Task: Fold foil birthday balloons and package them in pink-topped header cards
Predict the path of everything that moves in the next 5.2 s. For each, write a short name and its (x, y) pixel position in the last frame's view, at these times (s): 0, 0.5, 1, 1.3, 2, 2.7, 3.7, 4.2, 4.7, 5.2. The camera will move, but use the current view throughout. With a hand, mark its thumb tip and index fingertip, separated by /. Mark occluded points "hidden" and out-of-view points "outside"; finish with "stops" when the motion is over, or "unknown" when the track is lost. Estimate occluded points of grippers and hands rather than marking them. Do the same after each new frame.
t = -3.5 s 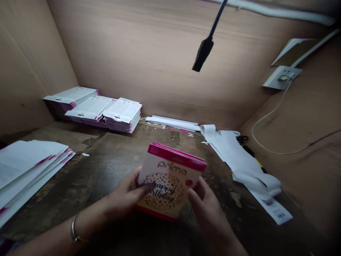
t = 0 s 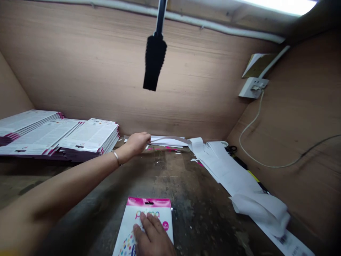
stack of pink-topped birthday balloon packets: (145, 233) outside outside outside outside outside outside outside outside outside
white paper band strip: (168, 139) (163, 213) (154, 236) (162, 251) outside outside outside outside outside outside
left hand: (149, 143)/(148, 143) (133, 208)/(133, 204) (123, 223)/(117, 224) (134, 228)/(130, 233) outside outside (134, 255)/(128, 250) outside/(135, 230) outside/(134, 233) outside/(123, 232)
right hand: (142, 235)/(136, 220) (182, 224)/(170, 213) (182, 251)/(174, 214) (146, 236)/(146, 223) (143, 237)/(149, 252) (142, 240)/(145, 248) outside outside/(173, 227) outside/(172, 229) outside

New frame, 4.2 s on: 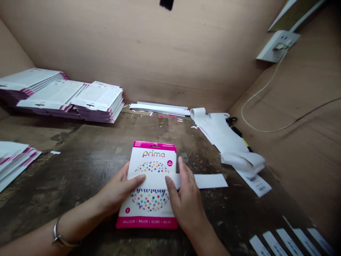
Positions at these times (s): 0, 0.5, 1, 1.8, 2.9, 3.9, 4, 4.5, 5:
stack of pink-topped birthday balloon packets: (150, 186) (149, 190) (146, 189) (159, 183) (151, 192) (149, 190) (149, 190) (145, 189) (145, 189)
white paper band strip: (178, 181) (175, 190) (169, 177) (156, 180) (150, 185) (141, 181) (141, 181) (138, 181) (140, 183)
left hand: (149, 175)/(145, 163) (148, 179)/(144, 164) (143, 181)/(136, 162) (124, 172)/(139, 173) (132, 187)/(136, 189) (134, 187)/(137, 184) (133, 188)/(137, 184) (128, 178)/(129, 178) (130, 187)/(132, 184)
right hand: (167, 180)/(172, 161) (169, 182)/(172, 163) (157, 201)/(167, 177) (172, 183)/(166, 172) (159, 183)/(156, 177) (133, 215)/(140, 183) (136, 215)/(141, 184) (143, 221)/(144, 187) (134, 230)/(143, 186)

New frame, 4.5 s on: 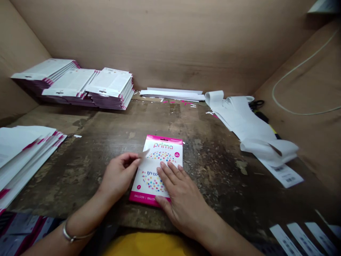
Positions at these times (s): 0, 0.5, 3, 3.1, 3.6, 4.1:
white paper band strip: (152, 164) (154, 165) (159, 167) (153, 165) stops
white barcode sticker: (285, 241) (285, 241) hidden (165, 167) stops
left hand: (143, 160)/(143, 160) (145, 168)/(147, 166) (143, 185)/(152, 174) (140, 185)/(151, 174) stops
right hand: (158, 198)/(157, 169) (150, 204)/(157, 168) unknown

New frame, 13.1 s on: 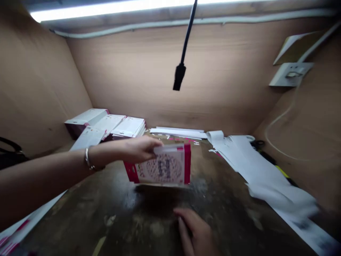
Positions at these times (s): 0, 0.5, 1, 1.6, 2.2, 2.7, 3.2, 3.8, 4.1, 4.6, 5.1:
stack of pink-topped birthday balloon packets: (159, 165) (161, 190) (163, 223) (154, 221) (157, 220) (159, 225) (169, 235) (160, 232) (168, 214) (160, 223) (164, 223)
left hand: (154, 154)/(159, 154) (151, 178)/(152, 159) (146, 225)/(153, 208) (128, 235)/(137, 191) (143, 209)/(148, 193) (147, 197)/(157, 192) (156, 210)/(169, 197) (144, 212)/(157, 189) (148, 210)/(150, 184) (150, 197)/(153, 182) (158, 223)/(166, 217)

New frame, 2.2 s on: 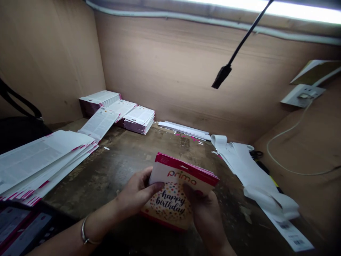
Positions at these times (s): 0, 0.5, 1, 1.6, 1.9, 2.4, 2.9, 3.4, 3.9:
stack of pink-topped birthday balloon packets: (176, 196) (177, 200) (186, 208) (180, 204) (187, 191) (172, 200) (172, 202) stops
left hand: (168, 184)/(167, 174) (171, 175)/(176, 174) (187, 183)/(191, 178) (175, 184)/(179, 170) (172, 185)/(171, 166) (165, 178)/(167, 167) (166, 202)/(173, 199) (162, 202)/(167, 183) (164, 201)/(167, 182)
right hand: (185, 186)/(182, 181) (189, 179)/(183, 175) (192, 186)/(184, 184) (193, 187)/(188, 183) (186, 193)/(191, 186) (181, 179)/(178, 177) (180, 184)/(179, 173) (173, 189)/(174, 173) (176, 198)/(181, 178)

